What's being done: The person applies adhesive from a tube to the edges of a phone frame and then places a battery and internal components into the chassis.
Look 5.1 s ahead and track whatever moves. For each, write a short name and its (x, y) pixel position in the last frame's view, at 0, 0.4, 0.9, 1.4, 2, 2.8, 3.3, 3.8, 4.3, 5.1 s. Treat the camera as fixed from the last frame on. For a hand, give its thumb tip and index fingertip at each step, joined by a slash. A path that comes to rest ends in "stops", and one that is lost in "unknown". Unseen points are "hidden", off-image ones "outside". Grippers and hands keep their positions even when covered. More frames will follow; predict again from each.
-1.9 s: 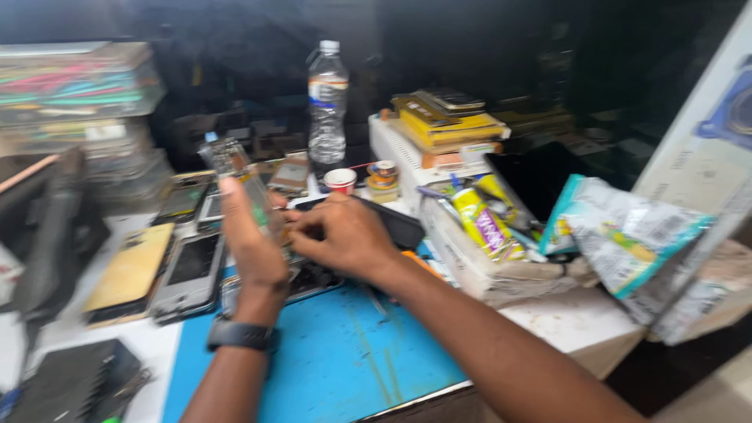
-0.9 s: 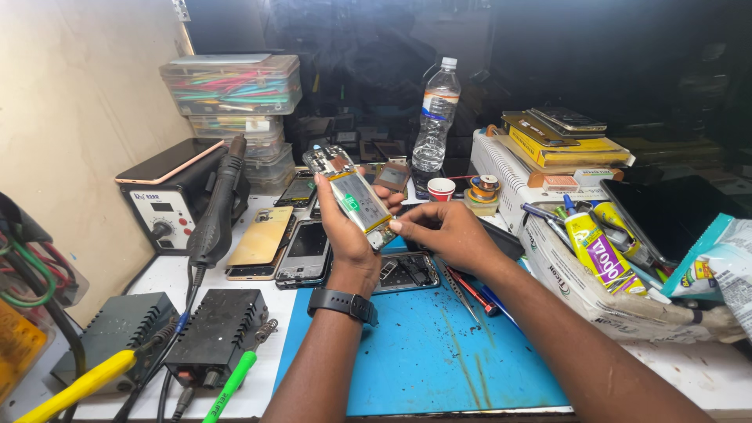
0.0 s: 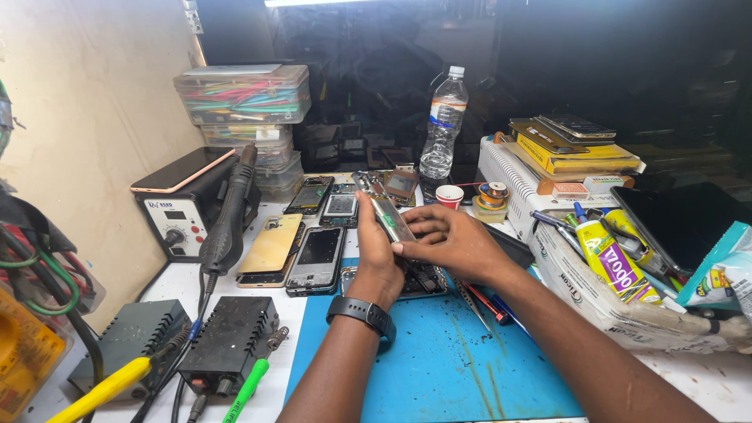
phone frame with battery: (383, 211) (390, 212) (396, 207) (431, 168) (459, 164) (468, 156) (482, 152) (489, 148) (487, 148) (473, 147)
yellow-backed phone display: (380, 216) (384, 217) (372, 213) (360, 220) (366, 218) (373, 216) (378, 236) (403, 237) (419, 238) (427, 236)
left hand: (354, 197)/(399, 200) (360, 195)/(407, 200) (349, 196)/(395, 188) (318, 199)/(365, 195) (312, 194)/(374, 189) (318, 189)/(383, 186) (368, 216)/(378, 220) (400, 237)/(395, 232) (417, 239)/(405, 235) (420, 235)/(400, 238)
right hand: (400, 252)/(409, 220) (401, 254)/(414, 218) (398, 253)/(413, 211) (438, 201)/(440, 182) (504, 163)/(447, 168) (520, 158)/(462, 160) (525, 158)/(469, 152) (533, 157)/(477, 151) (532, 156)/(474, 150) (521, 151)/(463, 151)

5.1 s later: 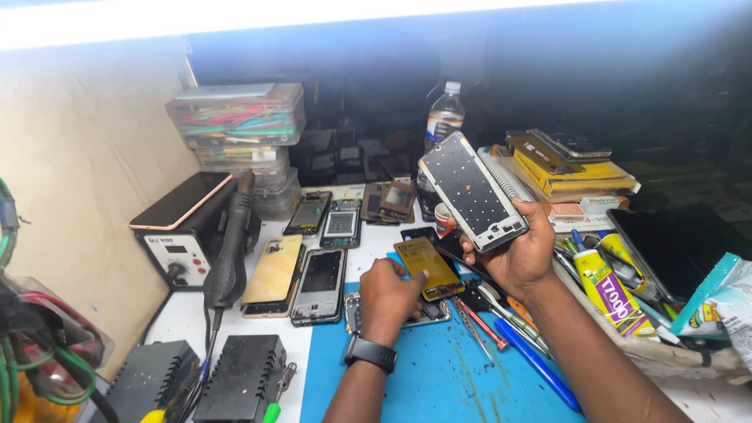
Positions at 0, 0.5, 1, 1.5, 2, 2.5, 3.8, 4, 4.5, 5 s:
phone frame with battery: (471, 192) (423, 249) (400, 351) (405, 371) (406, 374) (411, 376) (373, 368) (326, 362) (314, 359) (303, 356)
yellow T7000 glue tube: (618, 253) (618, 253) (618, 253) (620, 249) (634, 233) (469, 288) (397, 318) (352, 331) (346, 334) (341, 336)
small blue glue cap: hidden hidden hidden hidden hidden (481, 236) (392, 277) (337, 294) (333, 297) (328, 300)
teal and white snack packet: (720, 308) (720, 308) (720, 308) (720, 308) (720, 308) (720, 308) outside outside hidden hidden
left hand: (421, 271)/(401, 272) (399, 226)/(441, 222) (387, 324)/(420, 317) (391, 340)/(427, 330) (393, 341)/(429, 331) (442, 351)/(437, 339) (407, 373)/(400, 348) (362, 353)/(374, 358) unknown
right hand: (519, 198)/(462, 193) (473, 238)/(420, 257) (626, 251)/(624, 236) (635, 283)/(659, 277) (642, 224)/(663, 233) (490, 322)/(486, 319) outside outside outside outside

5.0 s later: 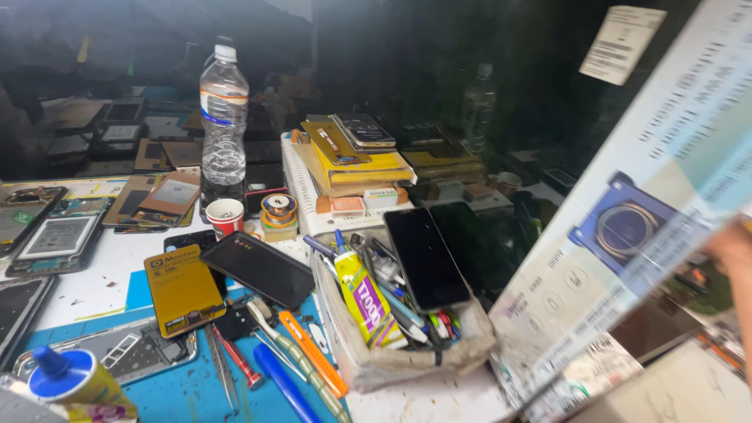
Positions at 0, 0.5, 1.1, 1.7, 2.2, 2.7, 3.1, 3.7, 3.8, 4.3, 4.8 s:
phone frame with battery: (45, 422) (24, 422) outside outside outside outside outside outside outside outside outside
yellow T7000 glue tube: (121, 376) (113, 381) (116, 399) (145, 400) (129, 404) (135, 406) (141, 402) (154, 401) (153, 403) (164, 407) (152, 412)
small blue glue cap: (88, 336) (83, 340) (137, 356) outside (152, 360) outside outside stops
right hand: (655, 228)/(660, 205) (655, 242)/(671, 225) outside (102, 422)/(150, 355) (175, 347)/(186, 323) outside/(238, 420) (178, 400)/(183, 366) (209, 379)/(224, 354) (209, 384)/(224, 360) (241, 370)/(260, 354) (254, 367)/(249, 373)

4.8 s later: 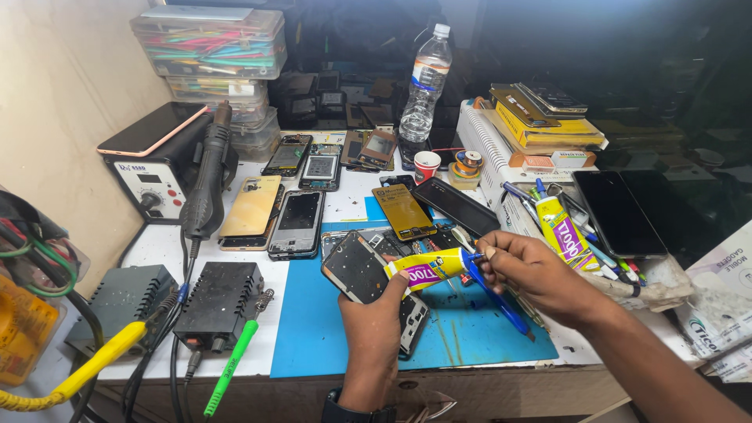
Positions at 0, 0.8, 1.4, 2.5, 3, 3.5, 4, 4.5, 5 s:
phone frame with battery: (374, 290) (372, 291) (389, 293) (394, 301) (391, 306) (394, 308) (390, 304) (368, 297) (366, 305)
yellow T7000 glue tube: (425, 268) (419, 264) (421, 243) (426, 253) (419, 274) (429, 260) (447, 241) (445, 250) (394, 260)
left hand: (405, 273)/(392, 260) (400, 271)/(384, 259) (411, 273)/(414, 265) (421, 284)/(423, 277) (416, 283)/(416, 273) (424, 292)/(425, 280) (362, 264)/(414, 269) (301, 281)/(356, 255) (295, 286)/(359, 258)
right hand: (487, 257)/(479, 262) (491, 249)/(481, 239) (435, 250)/(424, 228) (440, 273)/(438, 268) (434, 293)/(427, 268) (438, 279)/(432, 266) (454, 262)/(455, 255) (456, 266)/(455, 243) (404, 274)/(402, 250)

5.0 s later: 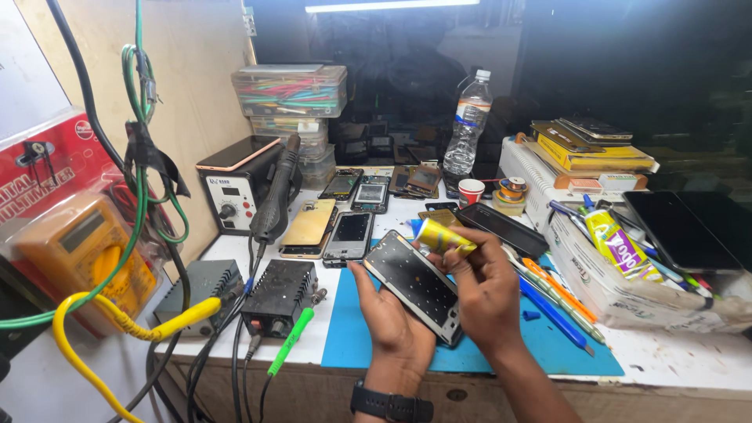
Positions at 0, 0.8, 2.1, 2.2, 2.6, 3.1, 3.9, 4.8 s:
yellow T7000 glue tube: (443, 239) (425, 265) (432, 261) (433, 260) (434, 259) (435, 257) (433, 258) (430, 263)
left hand: (350, 261)/(409, 240) (357, 263)/(414, 240) (364, 262)/(419, 239) (364, 262)/(421, 241) (366, 261)/(420, 239) (367, 261)/(423, 241) stops
right hand: (453, 251)/(450, 230) (434, 278)/(430, 251) (449, 273)/(439, 247) (452, 272)/(440, 246) (456, 272)/(442, 244) (457, 270)/(444, 242) (454, 271)/(442, 245) (445, 272)/(438, 248)

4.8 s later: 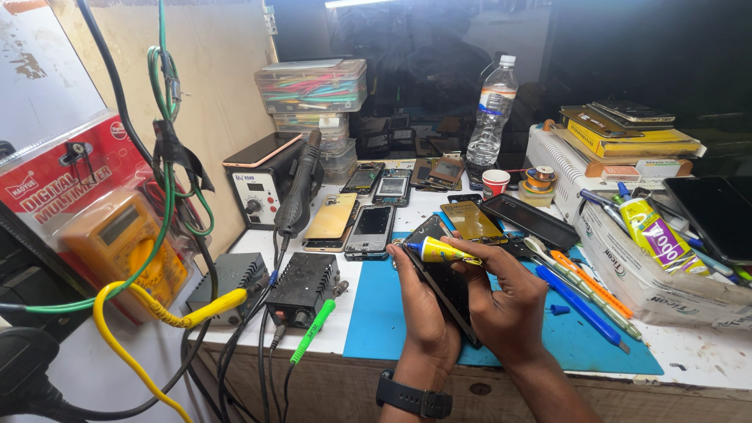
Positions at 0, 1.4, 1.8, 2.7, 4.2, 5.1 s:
yellow T7000 glue tube: (448, 253) (449, 261) (448, 266) (455, 274) (461, 282) (469, 291)
right hand: (463, 261)/(455, 237) (472, 267)/(455, 246) (468, 271)/(456, 252) (479, 283)/(462, 260) (478, 287)/(470, 269) (498, 300)/(478, 275)

